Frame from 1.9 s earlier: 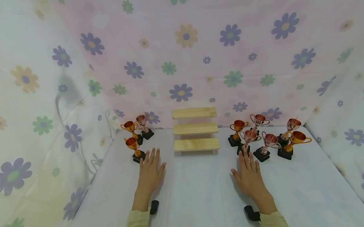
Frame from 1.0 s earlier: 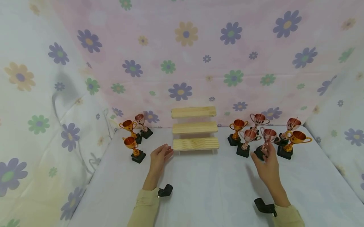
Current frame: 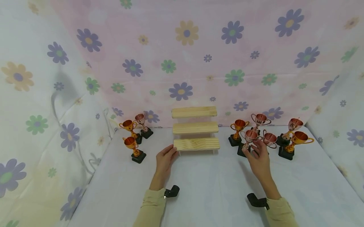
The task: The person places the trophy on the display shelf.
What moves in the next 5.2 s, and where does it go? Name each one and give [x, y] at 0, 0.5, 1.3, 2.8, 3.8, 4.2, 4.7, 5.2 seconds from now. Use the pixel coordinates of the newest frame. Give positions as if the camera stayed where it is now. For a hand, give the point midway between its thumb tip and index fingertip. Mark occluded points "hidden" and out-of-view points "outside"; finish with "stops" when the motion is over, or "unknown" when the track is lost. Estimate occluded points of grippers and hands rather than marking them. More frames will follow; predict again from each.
rose-gold trophy with black base: [249, 143] [246, 142] [240, 148] [185, 104] [179, 99] stops
right hand: [247, 143] [244, 140] [234, 143] [179, 97] [172, 92] [171, 92] [174, 96] [207, 95]

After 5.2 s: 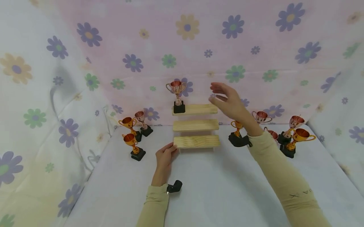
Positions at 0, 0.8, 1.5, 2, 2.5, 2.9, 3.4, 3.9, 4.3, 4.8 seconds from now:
rose-gold trophy with black base: [271, 139] [271, 139] [263, 145] [254, 154] [232, 144] [219, 117] [201, 99] [194, 98] stops
right hand: [207, 91] [265, 129] [259, 139] [251, 150] [232, 138] [219, 112] [198, 92] [188, 89] stops

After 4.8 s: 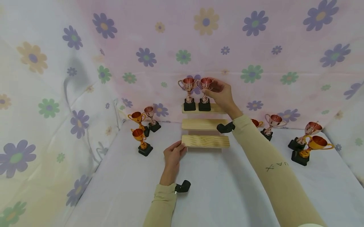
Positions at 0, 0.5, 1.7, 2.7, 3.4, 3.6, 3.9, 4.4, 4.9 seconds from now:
gold trophy with black base: [255, 124] [255, 124] [255, 124] [255, 124] [252, 135] [252, 135] [249, 137] [245, 139] [242, 121]
right hand: [201, 86] [206, 89] [261, 122] [250, 124] [245, 125] [245, 126] [243, 130] [239, 134] [235, 119]

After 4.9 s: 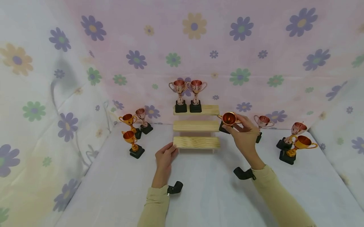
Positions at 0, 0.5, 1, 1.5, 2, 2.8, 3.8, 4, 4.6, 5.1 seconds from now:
gold trophy with black base: [227, 122] [218, 103] [213, 100] [212, 98] stops
right hand: [224, 120] [216, 97] [211, 90] [209, 91] [208, 88] [212, 96] [303, 126] [295, 133] [293, 135] [293, 143]

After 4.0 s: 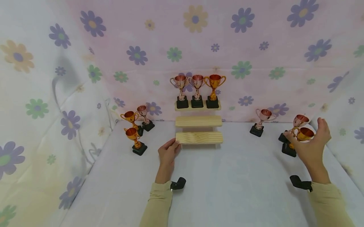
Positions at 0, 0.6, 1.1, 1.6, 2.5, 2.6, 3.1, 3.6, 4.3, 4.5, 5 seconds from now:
gold trophy with black base: [296, 141] [294, 140] [296, 142] [288, 151] [205, 127] [198, 122] [185, 113] [183, 109] stops
right hand: [298, 125] [295, 127] [296, 135] [285, 149] [201, 125] [193, 119] [179, 104] [176, 100] [176, 102] [180, 106] [253, 115]

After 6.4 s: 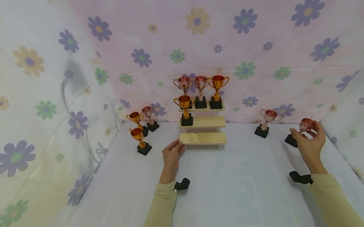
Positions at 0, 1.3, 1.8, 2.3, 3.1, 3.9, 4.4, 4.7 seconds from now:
rose-gold trophy with black base: [300, 131] [268, 143] [242, 136] [220, 119] [204, 113] [202, 110] stops
right hand: [299, 123] [274, 135] [245, 128] [221, 111] [203, 103] [202, 100] [253, 93] [272, 100]

